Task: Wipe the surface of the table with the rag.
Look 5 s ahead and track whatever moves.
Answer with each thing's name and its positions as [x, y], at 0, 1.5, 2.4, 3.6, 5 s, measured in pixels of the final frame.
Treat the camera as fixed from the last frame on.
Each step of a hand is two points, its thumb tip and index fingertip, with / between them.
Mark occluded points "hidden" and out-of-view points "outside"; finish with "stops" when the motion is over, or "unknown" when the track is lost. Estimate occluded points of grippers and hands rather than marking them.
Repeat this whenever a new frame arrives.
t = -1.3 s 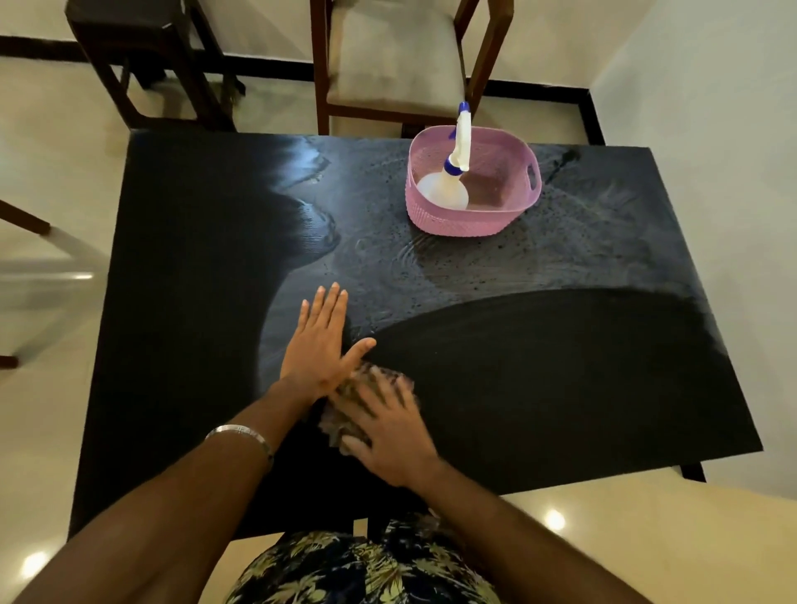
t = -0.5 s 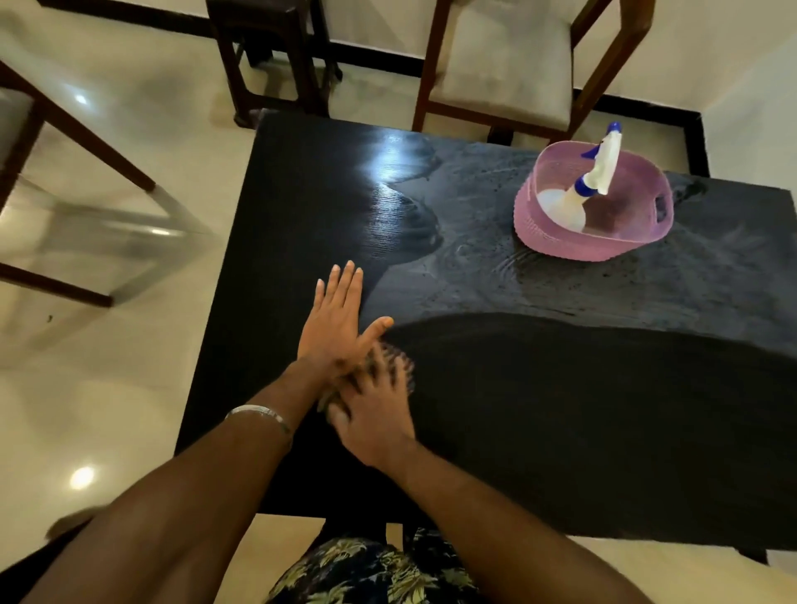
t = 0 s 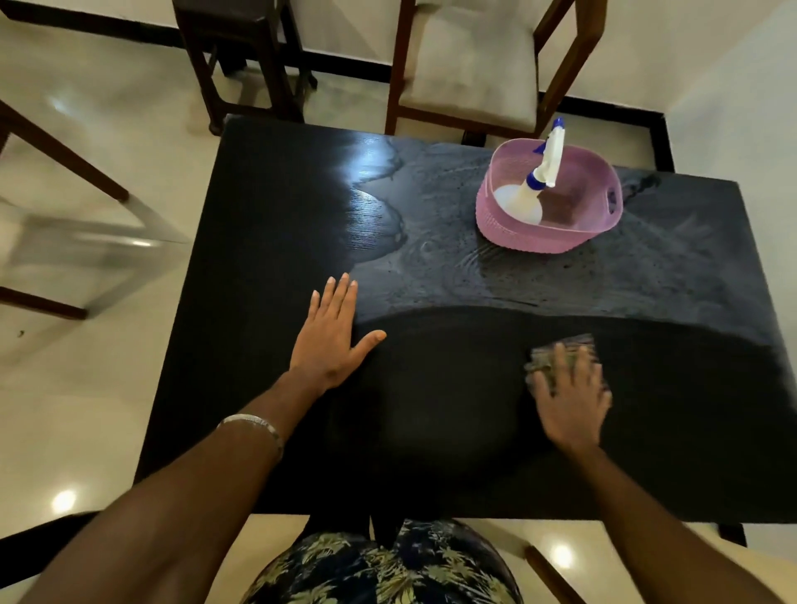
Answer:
checkered rag: [564, 366] [353, 159] [427, 219] [399, 185] [505, 365]
left hand: [382, 327]/[352, 281] [330, 172]/[309, 141] [346, 209]/[328, 171] [348, 234]/[330, 188] [310, 374]/[267, 323]
right hand: [539, 377]/[563, 347] [326, 173]/[332, 145] [403, 235]/[419, 206] [376, 200]/[387, 170] [471, 360]/[497, 333]

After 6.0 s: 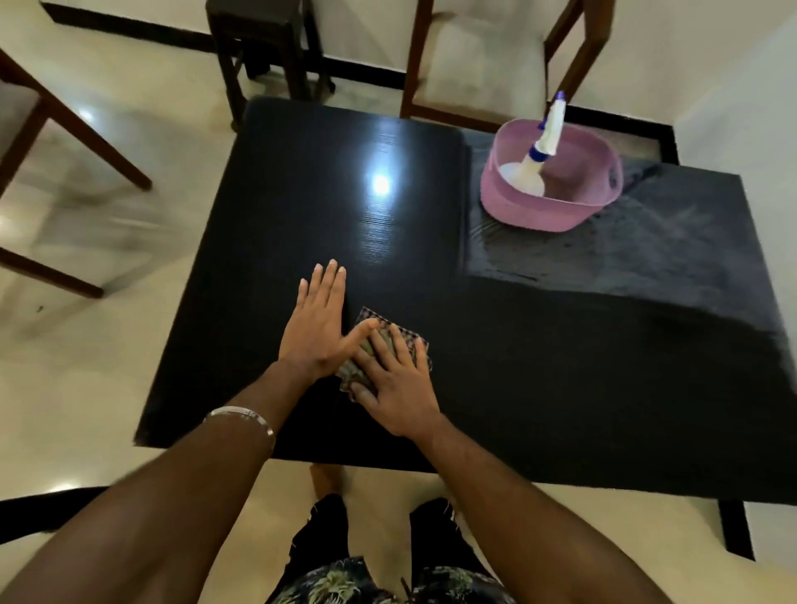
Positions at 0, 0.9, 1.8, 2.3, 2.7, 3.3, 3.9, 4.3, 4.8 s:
checkered rag: [384, 355] [727, 380] [768, 302] [795, 385] outside [733, 203] [642, 181] [728, 186] [757, 348]
left hand: [372, 315]/[339, 267] [667, 321]/[620, 268] [761, 299]/[704, 257] [793, 298]/[734, 255] [771, 284]/[722, 240] [714, 210]/[672, 174] [679, 204]/[632, 173] [694, 214]/[649, 180] [701, 233]/[651, 197]
right hand: [356, 383]/[354, 341] [696, 390]/[713, 358] [748, 311]/[754, 284] [777, 405]/[780, 368] [783, 379]/[782, 346] [708, 205]/[720, 185] [629, 194]/[623, 168] [714, 191]/[723, 173] [727, 357]/[736, 332]

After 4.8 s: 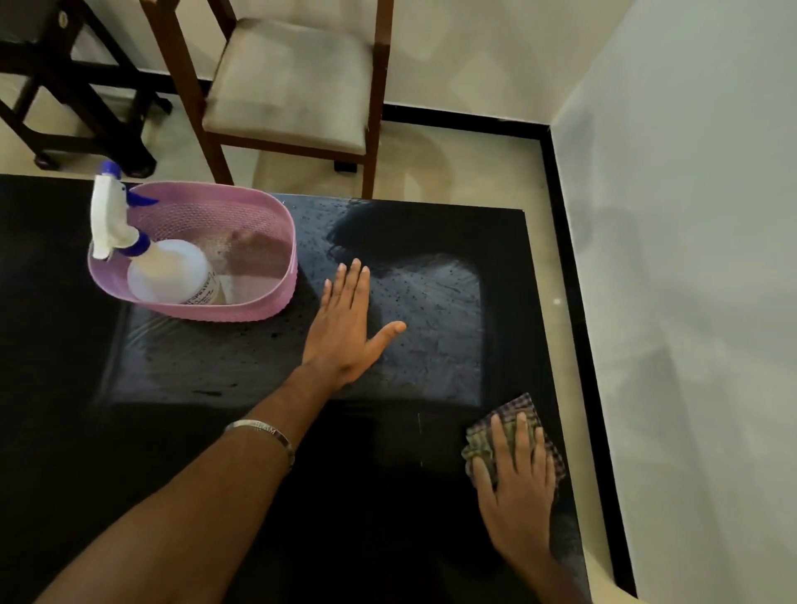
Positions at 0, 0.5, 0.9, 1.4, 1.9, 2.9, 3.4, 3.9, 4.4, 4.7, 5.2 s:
checkered rag: [513, 446] [464, 284] [462, 437] [424, 250] [459, 319] [508, 376] [231, 398] outside [380, 445] [304, 447] [453, 497]
left hand: [400, 319]/[362, 266] [394, 320]/[359, 264] [395, 323]/[359, 267] [375, 327]/[334, 272] [365, 343]/[323, 289] [340, 398]/[298, 332] [165, 403]/[139, 338] outside [131, 420]/[126, 345] [190, 430]/[183, 350] [285, 443]/[277, 357]
right hand: [477, 462]/[497, 420] [436, 288]/[452, 258] [430, 462]/[441, 412] [396, 260]/[408, 229] [439, 338]/[434, 300] [478, 360]/[503, 329] [246, 388]/[279, 345] outside/[0, 385] [390, 432]/[424, 402] [307, 438]/[343, 396] [432, 486]/[462, 443]

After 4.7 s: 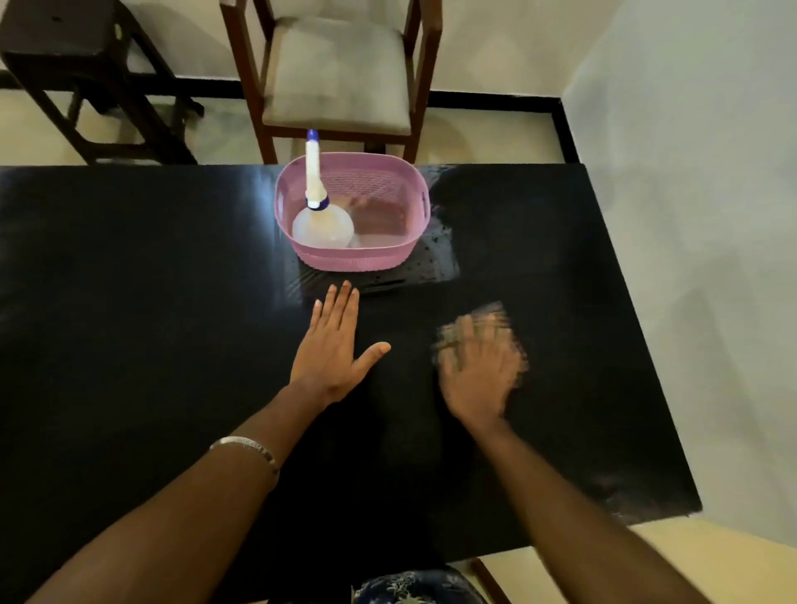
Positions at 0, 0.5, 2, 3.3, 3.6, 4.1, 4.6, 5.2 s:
checkered rag: [479, 344] [594, 375] [337, 343] [337, 343] [337, 343] [337, 343] [348, 348] [274, 187]
pink plastic basket with spray bottle: [352, 212] [352, 212] [355, 213] [77, 270] stops
left hand: [386, 340]/[353, 289] [461, 344]/[427, 288] [307, 232]/[301, 234] [13, 321]/[16, 321] [15, 317]/[22, 324] [200, 300]/[225, 327] [299, 299]/[270, 262] [268, 203]/[242, 177]
right hand: [447, 357]/[466, 325] [552, 388]/[568, 355] [401, 237]/[398, 232] [145, 290]/[144, 270] [148, 287]/[150, 272] [251, 277]/[293, 259] [336, 369]/[349, 322] [271, 225]/[277, 190]

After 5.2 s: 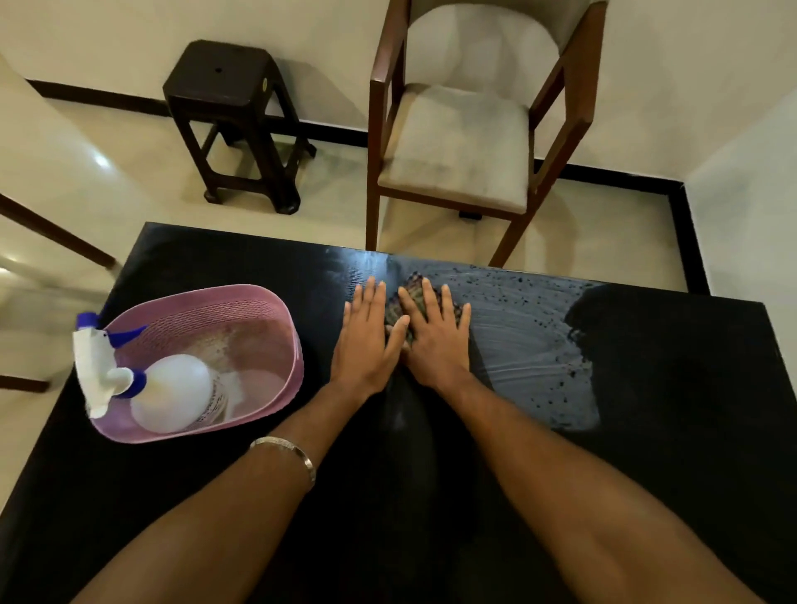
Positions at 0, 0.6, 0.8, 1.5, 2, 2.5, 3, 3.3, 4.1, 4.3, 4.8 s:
checkered rag: [421, 311] [595, 304] [648, 322] [422, 320] [541, 359] [611, 427] [388, 441] [477, 446] [418, 327] [535, 324] [473, 290]
left hand: [402, 315]/[378, 278] [435, 307]/[408, 271] [421, 306]/[394, 270] [394, 292]/[367, 260] [421, 324]/[391, 284] [435, 350]/[405, 302] [404, 352]/[377, 305] [417, 362]/[390, 311] [411, 335]/[382, 286] [423, 332]/[394, 284] [405, 306]/[376, 267]
right hand: [393, 329]/[404, 289] [573, 304]/[598, 283] [629, 309]/[661, 303] [402, 328]/[411, 291] [518, 354]/[549, 335] [592, 423]/[619, 398] [338, 434]/[358, 384] [452, 443]/[466, 398] [388, 338]/[398, 300] [516, 318]/[538, 296] [450, 287]/[470, 262]

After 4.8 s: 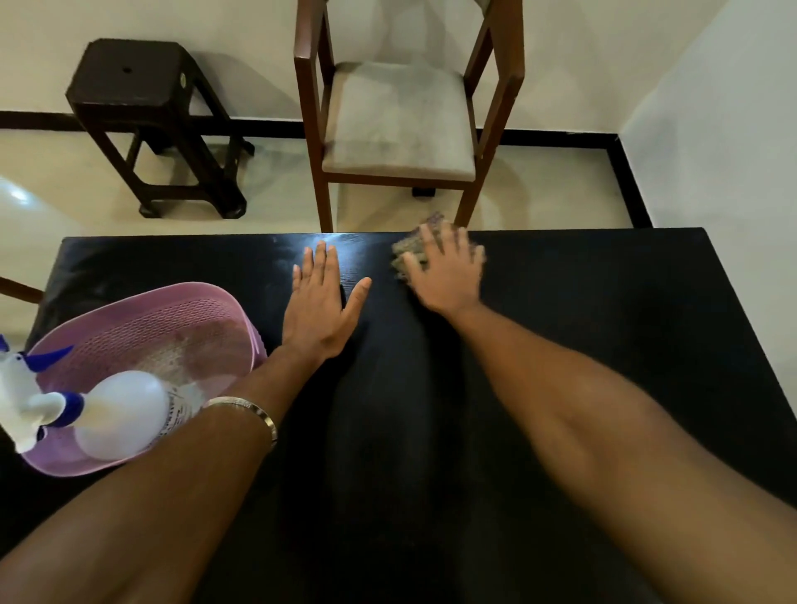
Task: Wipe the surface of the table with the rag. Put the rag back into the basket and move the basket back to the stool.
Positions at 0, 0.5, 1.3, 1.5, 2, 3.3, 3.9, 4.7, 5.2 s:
checkered rag: [431, 250] [478, 334] [408, 571] [524, 582] outside outside [210, 603] [177, 367] [193, 378]
left hand: [365, 279]/[328, 245] [401, 312]/[366, 276] [439, 512]/[399, 431] [451, 590]/[402, 494] outside/[361, 589] outside/[197, 561] [129, 533]/[216, 534] [100, 380]/[135, 370] [136, 377]/[163, 365]
right hand: [409, 255]/[426, 228] [464, 348]/[470, 309] [377, 602]/[382, 523] outside/[508, 535] outside outside/[322, 564] outside/[227, 552] [208, 320]/[220, 325] [230, 328]/[226, 332]

